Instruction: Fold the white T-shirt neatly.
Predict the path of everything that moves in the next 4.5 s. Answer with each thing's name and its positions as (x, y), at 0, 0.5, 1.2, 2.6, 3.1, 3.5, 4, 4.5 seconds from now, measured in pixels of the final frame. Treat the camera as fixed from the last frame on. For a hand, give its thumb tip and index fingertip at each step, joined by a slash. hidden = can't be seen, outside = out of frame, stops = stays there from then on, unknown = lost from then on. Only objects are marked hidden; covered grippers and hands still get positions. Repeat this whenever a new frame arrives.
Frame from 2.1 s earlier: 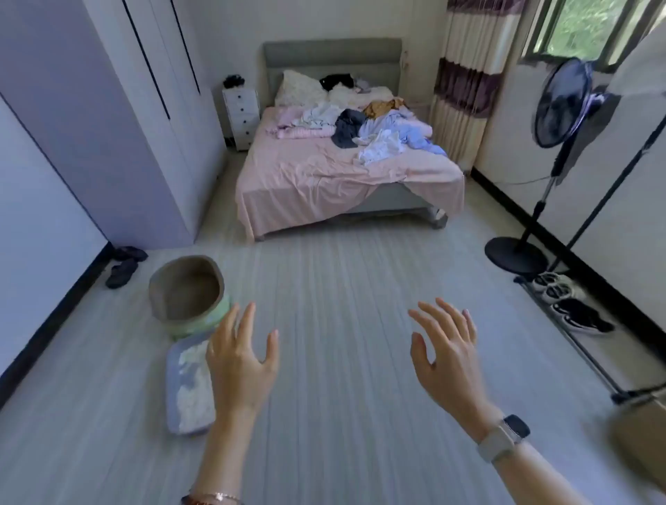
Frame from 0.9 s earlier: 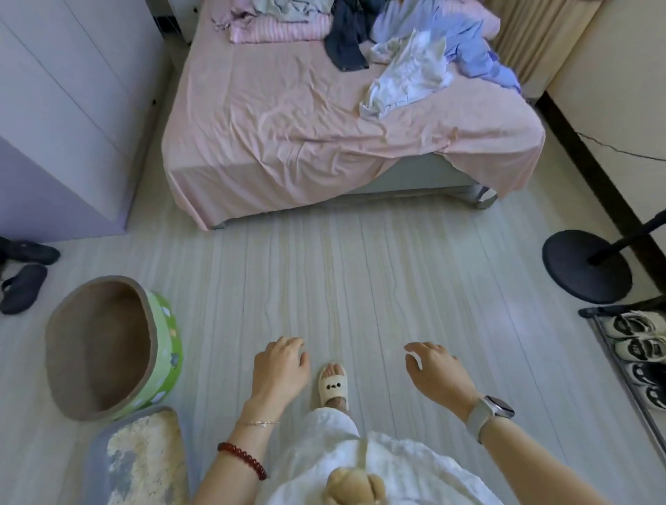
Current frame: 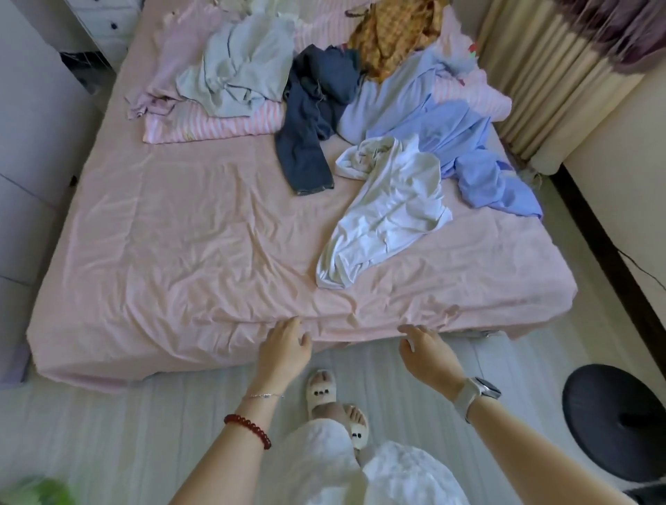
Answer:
white long-sleeved T-shirt: (387, 206) (387, 206) (376, 211) (373, 219) (395, 217) (390, 220) (419, 192) (429, 126)
left hand: (304, 332)/(300, 318) (349, 202)/(346, 204) (339, 227)/(332, 225) (358, 225)/(356, 221) (375, 220)/(376, 220) (393, 236)/(389, 243) (407, 173)/(400, 159) (378, 80)/(373, 96)
right hand: (405, 338)/(397, 327) (411, 203)/(417, 192) (397, 250)/(389, 236) (402, 211)/(402, 215) (436, 213)/(440, 200) (405, 212)/(404, 213) (456, 149)/(448, 144) (472, 18)/(468, 38)

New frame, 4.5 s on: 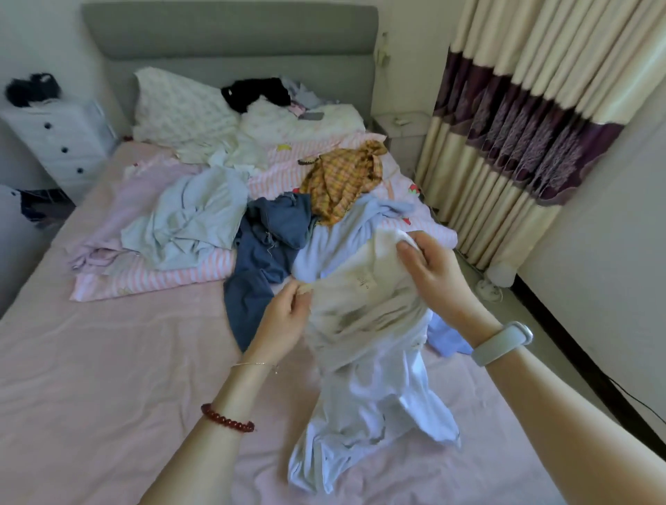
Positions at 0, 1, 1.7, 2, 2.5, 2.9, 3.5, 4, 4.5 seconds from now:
white long-sleeved T-shirt: (369, 349) outside outside outside outside outside (112, 455) (112, 455) (148, 420)
right hand: (397, 243)/(397, 260) outside outside outside outside (66, 471)/(57, 487) (107, 303)/(116, 289) (185, 359)/(195, 355) (225, 319)/(226, 322)

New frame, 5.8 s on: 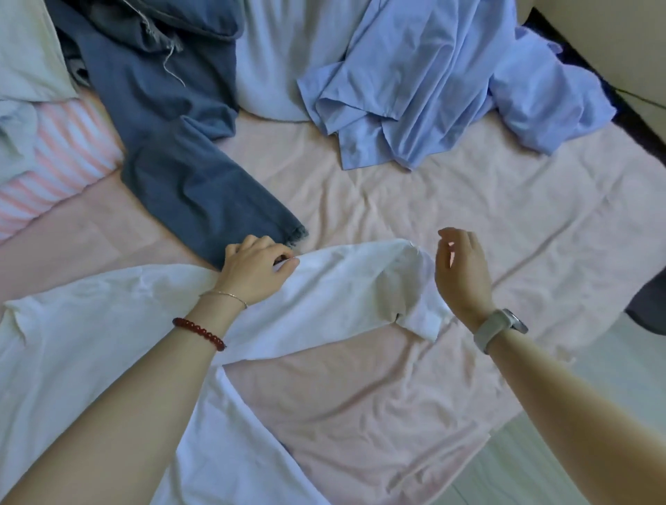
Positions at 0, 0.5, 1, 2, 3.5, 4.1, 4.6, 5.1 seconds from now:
white long-sleeved T-shirt: (177, 385) (181, 336) (190, 331) outside outside outside outside outside
left hand: (294, 254)/(291, 253) (344, 236)/(344, 243) (348, 249)/(347, 222) outside outside outside outside outside
right hand: (443, 242)/(440, 233) (457, 287)/(456, 295) (492, 207)/(488, 218) outside (415, 498)/outside outside/(455, 489) outside outside

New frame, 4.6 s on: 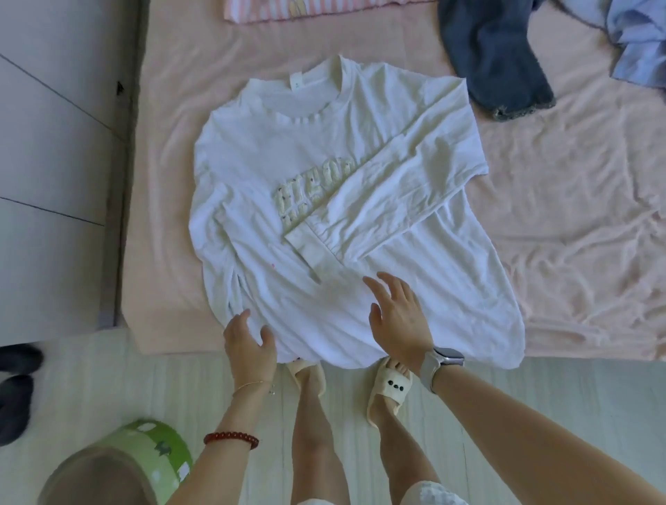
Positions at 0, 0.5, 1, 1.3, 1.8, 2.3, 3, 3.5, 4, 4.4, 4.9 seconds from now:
white long-sleeved T-shirt: (349, 224) (333, 206) (309, 197) (310, 203) (313, 200) (316, 203) (266, 192) (283, 198) (318, 208) (318, 200) (325, 205)
left hand: (264, 327)/(247, 311) (198, 225)/(197, 238) (180, 230)/(181, 227) (186, 263)/(180, 271) (163, 257)/(169, 259) (189, 285)/(195, 261) (96, 286)/(84, 301) (123, 295)/(126, 295) (164, 216)/(176, 196) (201, 187)/(206, 196) (232, 203)/(232, 208)
right hand: (375, 303)/(367, 275) (288, 240)/(309, 226) (249, 225)/(255, 209) (219, 237)/(220, 224) (200, 232)/(213, 227) (209, 234)/(210, 236) (152, 254)/(142, 247) (152, 229)/(148, 228) (213, 273)/(223, 274) (229, 247)/(223, 249) (257, 258)/(249, 250)

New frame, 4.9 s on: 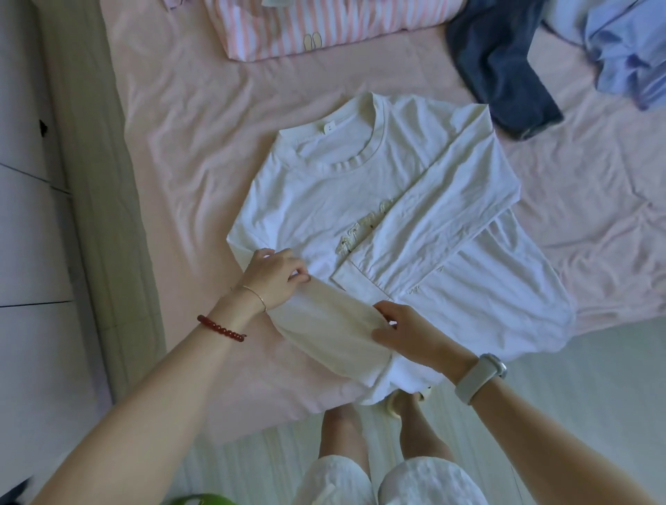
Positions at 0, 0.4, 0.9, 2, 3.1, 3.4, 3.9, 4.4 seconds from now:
left hand: (308, 271)/(304, 275) (296, 238)/(294, 244) (344, 205)/(337, 214) (370, 363)/(367, 364) (394, 441)/(360, 430) (408, 379)/(377, 354) (318, 199)/(292, 177) (306, 198)/(300, 189)
right hand: (374, 331)/(363, 324) (459, 300)/(449, 298) (565, 283)/(553, 273) (556, 284)/(557, 277) (575, 345)/(574, 317) (522, 315)/(516, 283) (455, 135)/(446, 113) (404, 191)/(393, 185)

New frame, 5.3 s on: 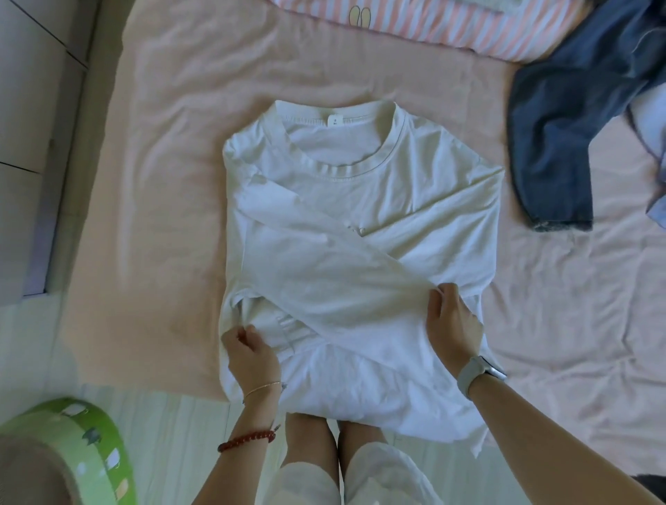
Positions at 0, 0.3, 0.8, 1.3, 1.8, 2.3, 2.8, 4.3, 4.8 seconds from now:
white long-sleeved T-shirt: (359, 276) (355, 278) (356, 274) (355, 273) (355, 273) (355, 273) (358, 284) (361, 350) (374, 256)
left hand: (244, 326)/(246, 328) (244, 339)/(238, 347) (268, 325)/(235, 330) (285, 304)/(264, 268) (320, 295)/(308, 254) (274, 143)/(244, 104) (246, 142)/(239, 149) (248, 291)/(230, 297) (255, 91)/(256, 74)
right hand: (438, 290)/(439, 292) (437, 305)/(445, 305) (475, 320)/(475, 321) (404, 347)/(402, 306) (451, 378)/(448, 336) (433, 154)/(442, 124) (460, 150)/(456, 152) (480, 270)/(480, 267) (544, 115)/(552, 114)

